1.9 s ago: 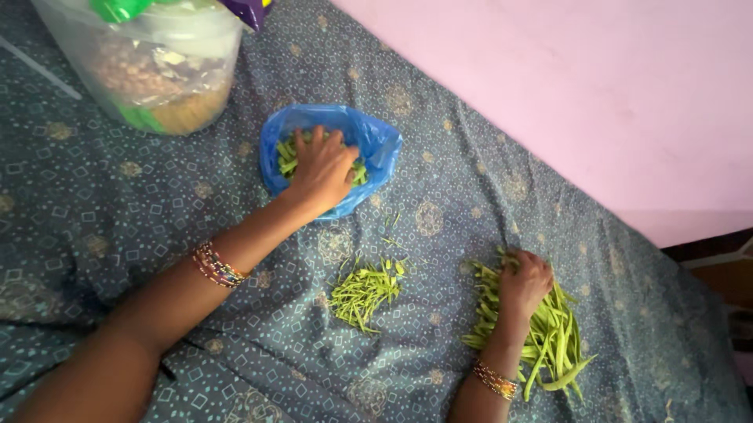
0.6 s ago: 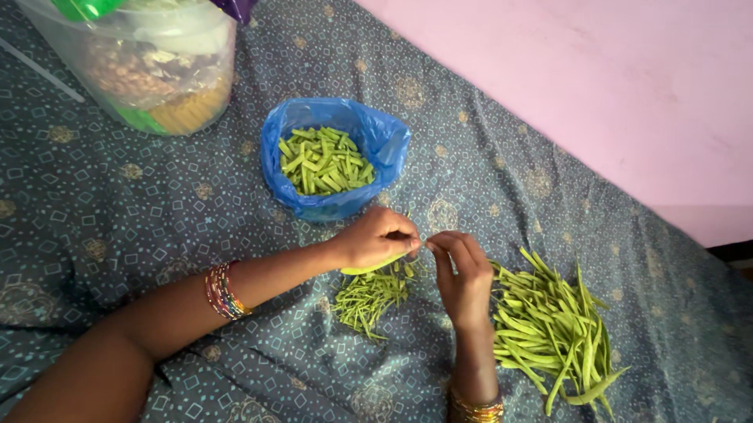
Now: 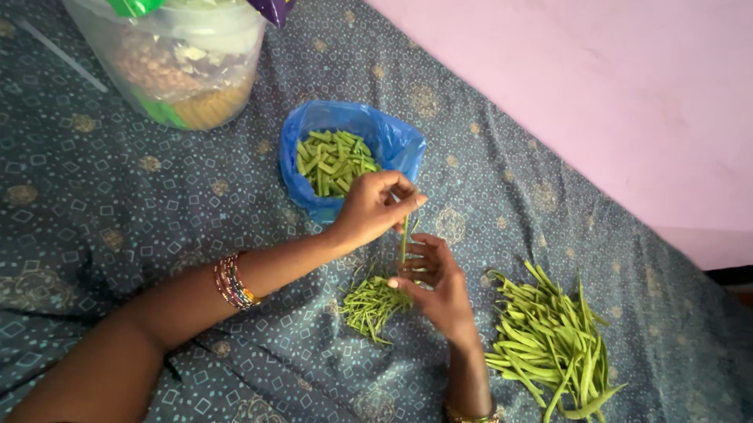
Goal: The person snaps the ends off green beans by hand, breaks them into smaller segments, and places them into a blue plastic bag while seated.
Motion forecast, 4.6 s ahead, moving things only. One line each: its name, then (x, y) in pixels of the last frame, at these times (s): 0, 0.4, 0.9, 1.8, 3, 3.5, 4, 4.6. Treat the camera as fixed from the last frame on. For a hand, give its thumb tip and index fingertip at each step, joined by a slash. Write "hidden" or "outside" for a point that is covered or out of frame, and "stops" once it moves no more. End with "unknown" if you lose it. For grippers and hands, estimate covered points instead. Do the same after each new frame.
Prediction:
green bean: (405, 235) (415, 233) (430, 262) (439, 246) hidden hidden hidden hidden
green bean: hidden hidden hidden hidden (449, 228) (431, 245) (424, 247) (404, 222)
left hand: (420, 199)/(414, 202) (424, 225)/(420, 214) (417, 264)/(411, 264) (429, 247)/(435, 254) (427, 209)/(433, 224) (423, 239)/(433, 241) (422, 249)/(416, 244) (406, 184)/(408, 188)
right hand: (392, 280)/(410, 242) (424, 258)/(423, 257) (534, 253)/(525, 252) (445, 251)/(443, 247) (423, 287)/(413, 257) (459, 247)/(458, 236) (435, 253)/(437, 245) (406, 265)/(419, 257)

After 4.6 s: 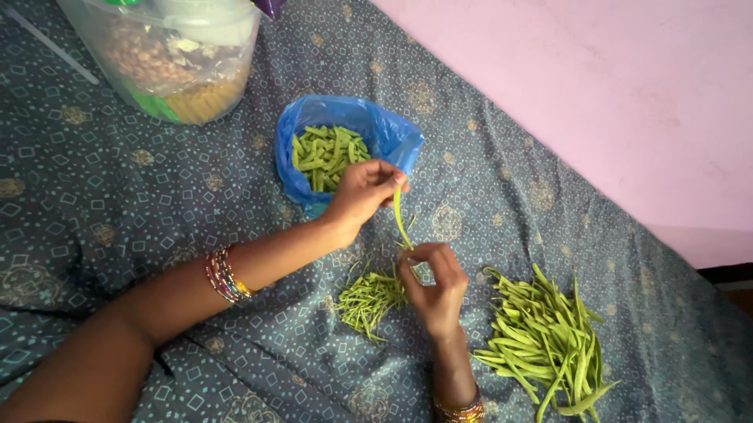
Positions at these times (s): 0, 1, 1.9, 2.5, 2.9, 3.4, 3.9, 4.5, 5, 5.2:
green bean: (399, 215) (435, 276) (434, 246) (466, 253) (402, 270) (398, 154) hidden hidden hidden hidden
left hand: (402, 177)/(404, 181) (423, 272)/(416, 277) (428, 248)/(422, 265) (423, 299)/(425, 311) (414, 245)/(413, 265) (395, 159)/(378, 167) (374, 155)/(367, 145) (422, 263)/(426, 254) (418, 260)/(431, 213) (420, 251)/(437, 225)
right hand: (401, 258)/(413, 250) (537, 245)/(532, 242) (443, 245)/(436, 244) (458, 236)/(453, 233) (429, 246)/(426, 242) (567, 297)/(572, 300) (564, 300)/(568, 293) stops

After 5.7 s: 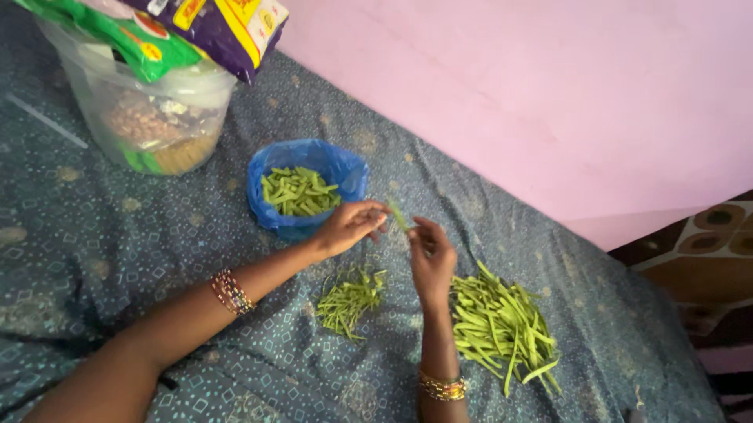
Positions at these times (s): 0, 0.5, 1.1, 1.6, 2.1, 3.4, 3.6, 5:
green bean: (398, 217) (354, 268) (385, 241) (331, 233) (375, 218) (399, 236) (395, 225) hidden
left hand: (383, 220)/(390, 216) (392, 246)/(401, 248) (386, 239)/(384, 240) (356, 180)/(358, 195) (375, 222)/(380, 217) (394, 241)/(394, 251) (392, 228)/(397, 245) (391, 265)/(370, 281)
right hand: (413, 234)/(416, 221) (416, 235)/(413, 222) (390, 246)/(398, 252) (338, 276)/(348, 278) (420, 273)/(418, 271) (399, 242)/(400, 236) (410, 230)/(407, 225) (398, 270)/(390, 305)

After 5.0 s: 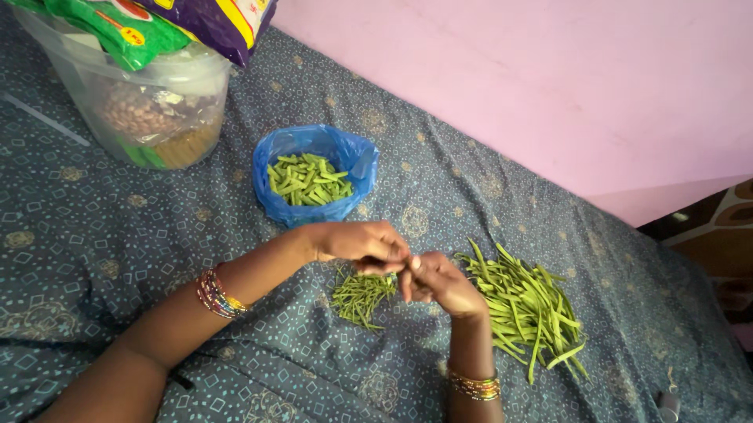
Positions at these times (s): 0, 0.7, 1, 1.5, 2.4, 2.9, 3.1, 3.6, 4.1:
green bean: hidden (419, 236) (409, 235) (420, 233) (389, 253) (389, 256) (390, 253) (400, 245) hidden
left hand: (405, 253)/(383, 271) (399, 218)/(409, 214) (399, 217)/(415, 216) (400, 234)/(396, 241) (392, 254)/(393, 247) (378, 254)/(388, 246) (384, 247)/(387, 245) (395, 235)/(403, 236) (373, 192)/(383, 190)
right hand: (413, 258)/(406, 294) (428, 219)/(417, 217) (404, 233)/(402, 232) (427, 238)/(426, 228) (400, 255)/(404, 253) (402, 253)/(394, 255) (404, 247)/(396, 249) (412, 236)/(404, 248) (373, 267)/(372, 262)

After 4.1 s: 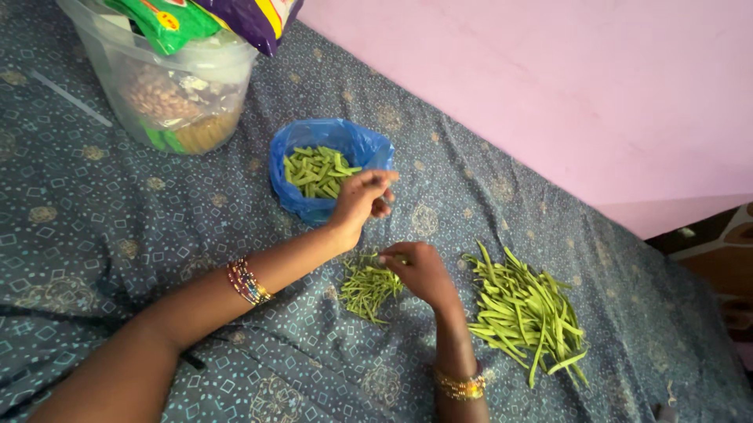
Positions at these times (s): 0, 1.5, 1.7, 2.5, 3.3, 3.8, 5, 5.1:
green bean: hidden (406, 225) (400, 225) (395, 233) (390, 233) (383, 234) (407, 247) (407, 247)
left hand: (386, 184)/(396, 184) (404, 230)/(402, 227) (394, 229)/(396, 225) (391, 233)/(399, 212) (392, 234)/(403, 210) (392, 231)/(403, 208) (394, 244)/(395, 240) (399, 245)/(400, 244)
right hand: (381, 260)/(381, 254) (410, 225)/(414, 221) (405, 229)/(407, 222) (403, 236)/(403, 229) (398, 244)/(396, 230) (413, 249)/(413, 231) (407, 248)/(408, 246) (409, 250)/(408, 249)

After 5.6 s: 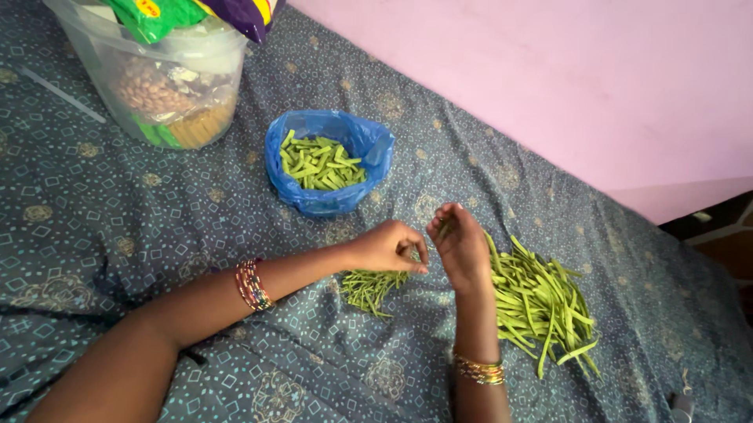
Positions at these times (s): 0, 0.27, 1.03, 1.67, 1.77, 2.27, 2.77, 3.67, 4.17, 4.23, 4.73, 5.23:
green bean: (445, 228) (410, 242) hidden hidden hidden hidden hidden hidden hidden hidden hidden hidden
green bean: hidden hidden hidden (435, 238) (433, 229) (418, 223) (424, 210) (413, 218) (415, 218) (418, 221) (416, 221) hidden
left hand: (422, 277)/(421, 266) (421, 263)/(421, 250) (396, 177)/(390, 168) (424, 236)/(431, 230) (419, 227)/(422, 225) (406, 225)/(410, 223) (421, 212)/(418, 210) (411, 221)/(411, 217) (413, 220)/(418, 206) (415, 224)/(419, 205) (402, 222)/(402, 222) (411, 243)/(409, 244)
right hand: (458, 205)/(444, 209) (430, 207)/(413, 211) (504, 254)/(505, 251) (437, 231)/(434, 224) (441, 228)/(438, 222) (423, 228)/(420, 225) (403, 250)/(397, 245) (418, 219)/(418, 215) (465, 208)/(460, 208) (445, 214)/(439, 214) (426, 224)/(427, 221) (494, 211)/(487, 208)

